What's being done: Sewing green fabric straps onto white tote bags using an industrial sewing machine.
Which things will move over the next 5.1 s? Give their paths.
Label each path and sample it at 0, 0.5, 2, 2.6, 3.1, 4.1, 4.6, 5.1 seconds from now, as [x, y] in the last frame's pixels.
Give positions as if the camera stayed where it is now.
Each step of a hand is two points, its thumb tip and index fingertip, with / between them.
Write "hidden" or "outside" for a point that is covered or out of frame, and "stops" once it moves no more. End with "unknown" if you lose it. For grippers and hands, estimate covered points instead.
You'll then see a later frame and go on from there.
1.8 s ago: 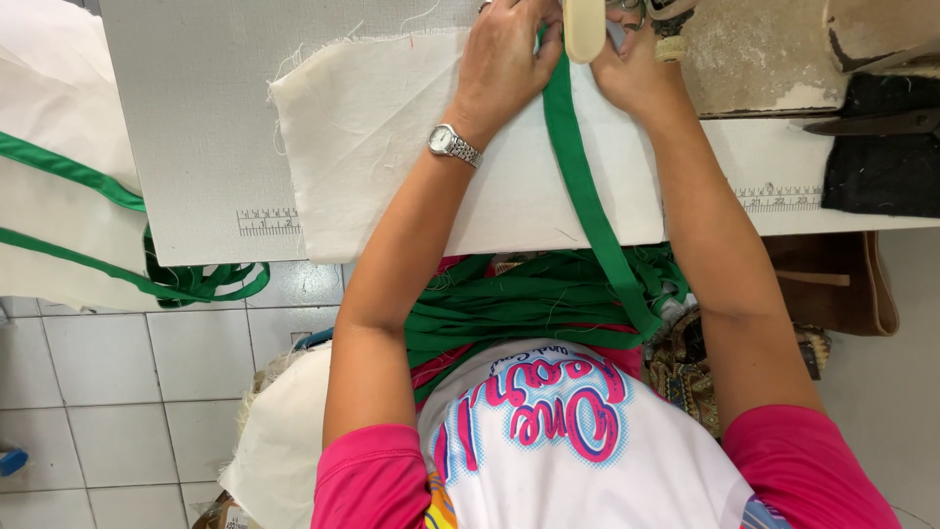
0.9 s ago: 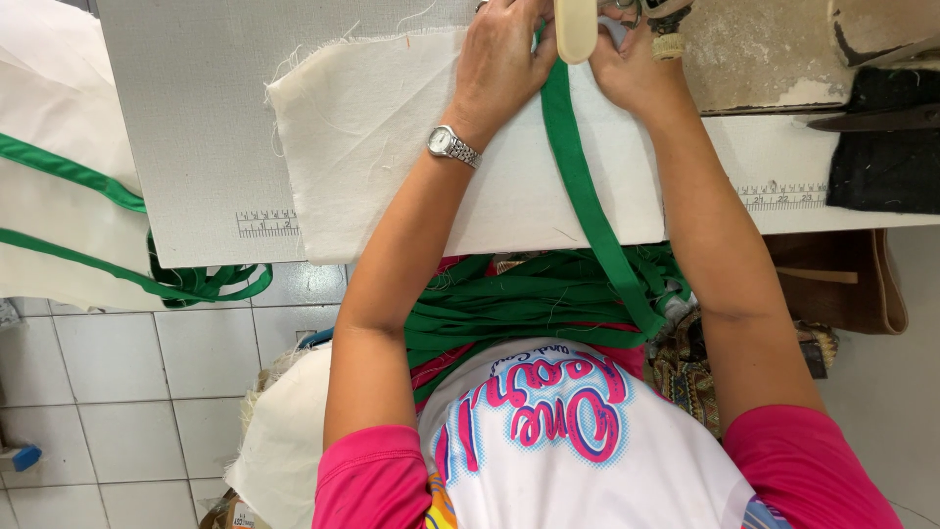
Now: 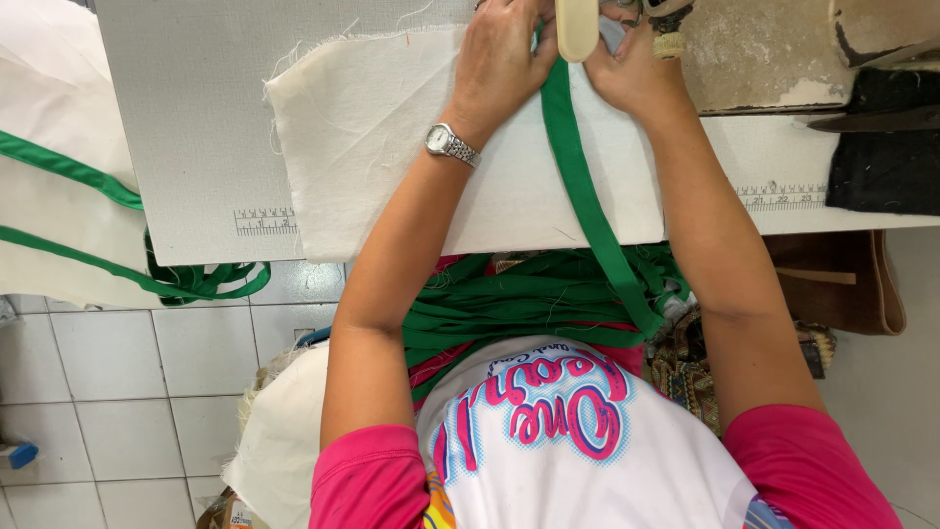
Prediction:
white fabric tote panel: [420, 129] [420, 128] [419, 129] [426, 124] [492, 151] [487, 166] [484, 166] [490, 201]
green fabric strap: [582, 191] [581, 192] [580, 193] [583, 201] [580, 201] [585, 208] [587, 219] [596, 209]
left hand: [552, 23]/[542, 28] [554, 23]/[542, 29] [555, 23]/[541, 35] [578, 81]/[568, 75] [531, 18]/[536, 40] [555, 73]/[560, 29] [550, 85]/[554, 40] [523, 126]/[534, 95]
right hand: [583, 24]/[596, 18] [586, 20]/[597, 24] [573, 35]/[590, 25] [595, 99]/[596, 101] [587, 73]/[565, 60] unknown

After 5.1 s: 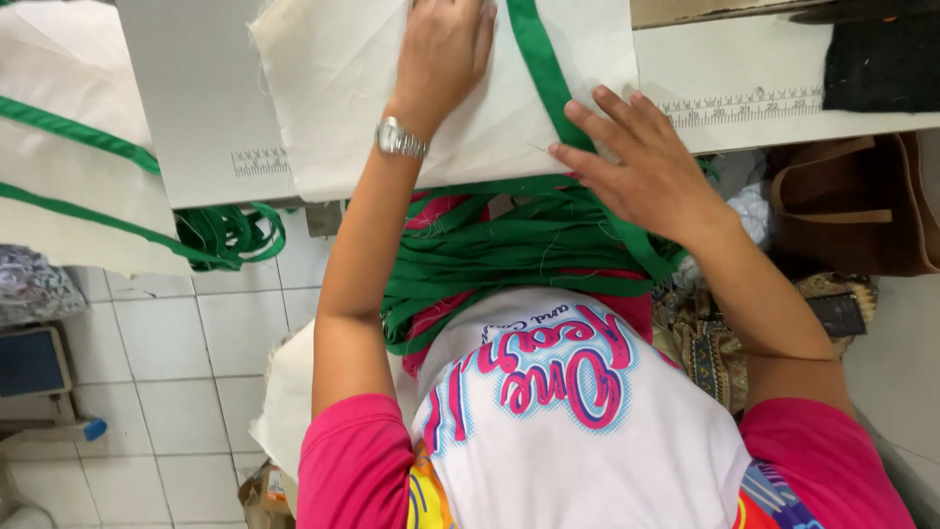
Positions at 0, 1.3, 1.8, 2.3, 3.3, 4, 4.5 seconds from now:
white fabric tote panel: [455, 110] [466, 140] [467, 196] [469, 184] [460, 54] [508, 43] [489, 44]
green fabric strap: [561, 110] [607, 222] [577, 235] [551, 235] [553, 137] [561, 139] [560, 131]
left hand: [483, 32]/outside [527, 151]/[515, 127] [519, 262]/[510, 232] [523, 259]/[512, 227] [543, 82]/[550, 82] [537, 126]/[556, 86] [543, 149]/[555, 86]
right hand: [595, 166]/[557, 143] [589, 200]/[581, 184] [574, 204]/[556, 209] [550, 217]/[538, 217] [563, 199]/[555, 204] [571, 201]/[569, 204] [580, 202]/[562, 202]

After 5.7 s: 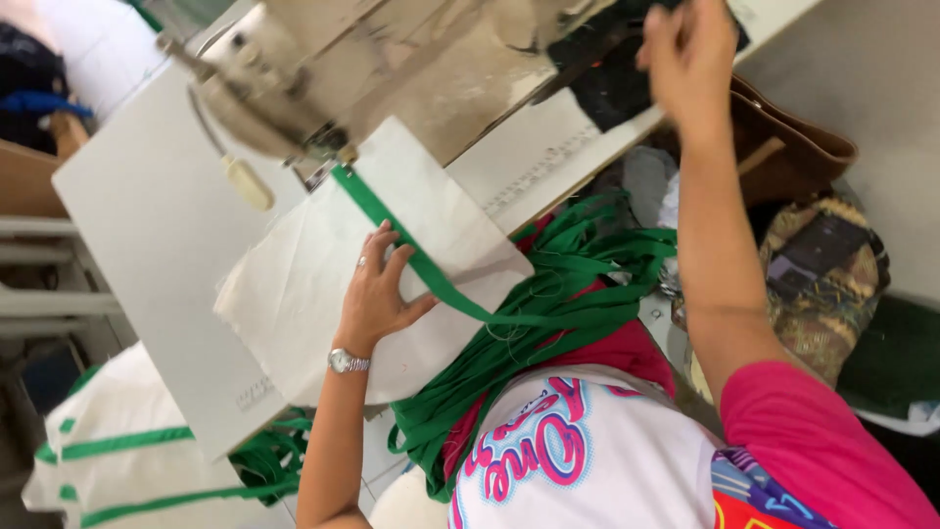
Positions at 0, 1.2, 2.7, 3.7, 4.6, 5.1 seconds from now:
white fabric tote panel: [360, 257] [368, 238] [374, 246] [345, 261] [334, 275] [333, 274]
green fabric strap: [426, 269] [419, 259] [432, 302] [422, 281] [419, 268] [418, 267]
left hand: [441, 294]/[412, 254] [445, 288]/[408, 246] [436, 268]/[407, 243] [425, 267]/[404, 248] [430, 259]/[403, 242] [429, 259]/[401, 241]
right hand: [649, 19]/[641, 44] outside [498, 356]/[472, 367] outside outside unknown

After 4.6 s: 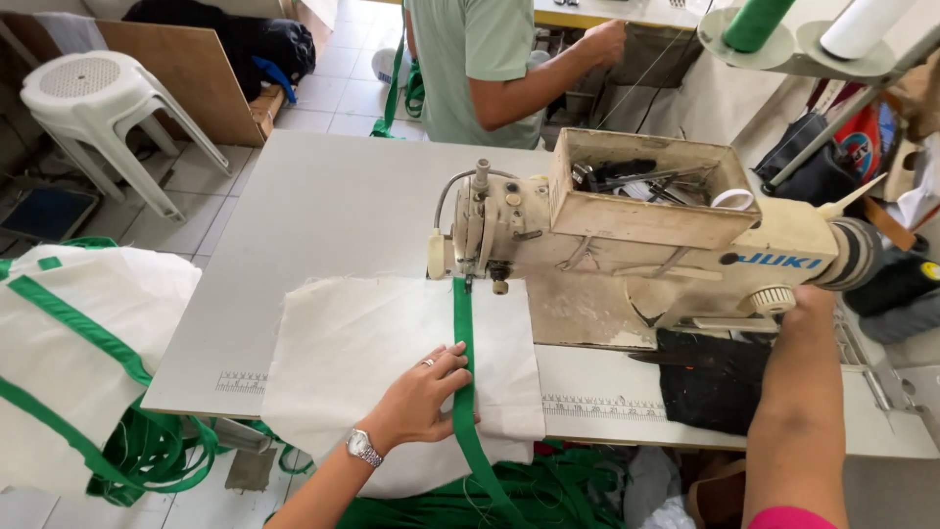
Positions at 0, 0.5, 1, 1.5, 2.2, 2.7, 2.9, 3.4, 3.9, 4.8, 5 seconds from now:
white fabric tote panel: [399, 367] [399, 365] [403, 360] [397, 373] [384, 387] [391, 356] [397, 343] [400, 356] [410, 345] [401, 347] [401, 339]
green fabric strap: [464, 419] [464, 418] [463, 423] [459, 429] [457, 435] [454, 412] [456, 399] [469, 378] [479, 395] [469, 412] [454, 402]
left hand: [481, 420]/[468, 387] [479, 420]/[466, 386] [474, 421]/[465, 366] [467, 424]/[460, 367] [432, 391]/[450, 391] [447, 398]/[452, 387] [449, 384]/[453, 373] [455, 328]/[458, 306] [449, 296]/[455, 288] [463, 429]/[460, 402] [442, 397]/[454, 384]

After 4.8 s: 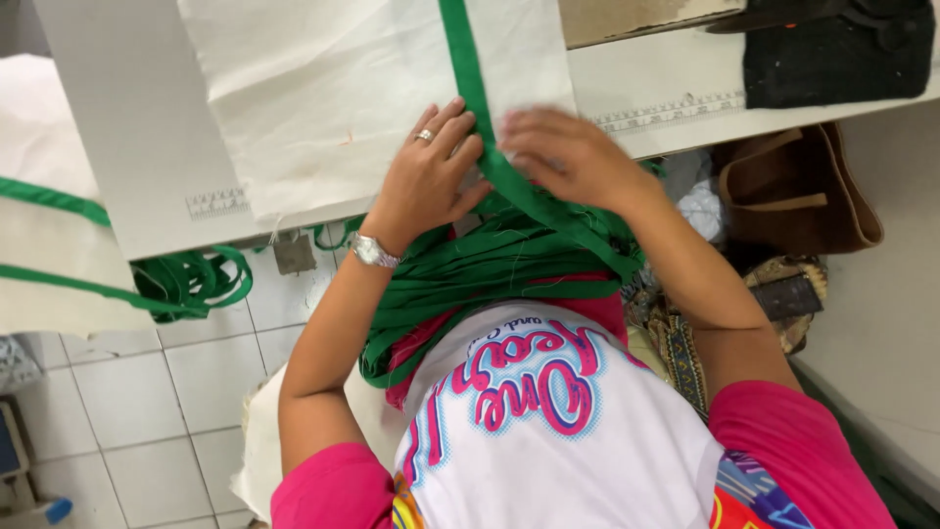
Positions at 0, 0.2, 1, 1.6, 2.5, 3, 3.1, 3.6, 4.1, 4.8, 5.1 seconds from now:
white fabric tote panel: [379, 96] [373, 84] [382, 100] [378, 108] [375, 87] [363, 60] [354, 43] [325, 16] [303, 7] [385, 106] [376, 107]
green fabric strap: [492, 159] [472, 152] [484, 163] [486, 164] [483, 153] [475, 145] [475, 142] [489, 120] [472, 65] outside outside
large dark scissors: [822, 12] [822, 12] [769, 58] [805, 31] stops
left hand: [490, 180]/[479, 149] [455, 149]/[466, 128] [463, 161]/[473, 141] [478, 171]/[479, 145] [475, 175]/[474, 146] [466, 116]/[449, 82] [465, 108]/[448, 70] [452, 17]/outside outside [426, 23]/outside [417, 32]/outside
right hand: [530, 148]/[512, 137] [794, 1]/[780, 7] [770, 21]/[788, 7] [498, 108]/[493, 95] [502, 124]/[483, 129] [509, 135]/[481, 123] [507, 124]/[481, 111] [506, 36]/[470, 23] [498, 101]/[454, 85] [592, 1]/outside [591, 2]/outside

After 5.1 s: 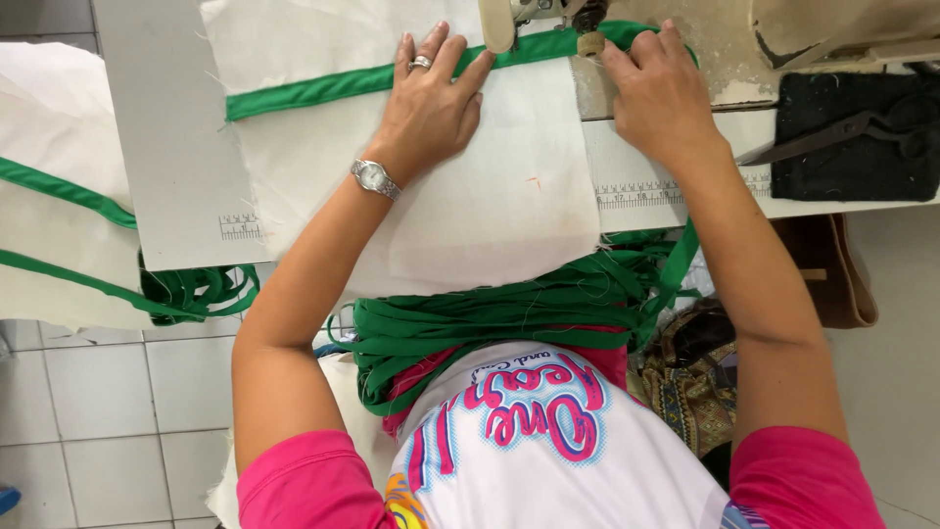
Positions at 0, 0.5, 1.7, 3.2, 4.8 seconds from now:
white fabric tote panel: [419, 154] [418, 158] [559, 151] [567, 126] hidden
green fabric strap: [546, 47] [542, 48] [496, 124] [511, 133] hidden
left hand: [471, 94]/[487, 57] [477, 100]/[497, 56] [486, 149]/[484, 130] [530, 197]/[522, 134] unknown
right hand: [632, 84]/[609, 46] [588, 92]/[557, 70] [634, 23]/[636, 33] [567, 175]/[562, 175] [753, 218]/[749, 216]

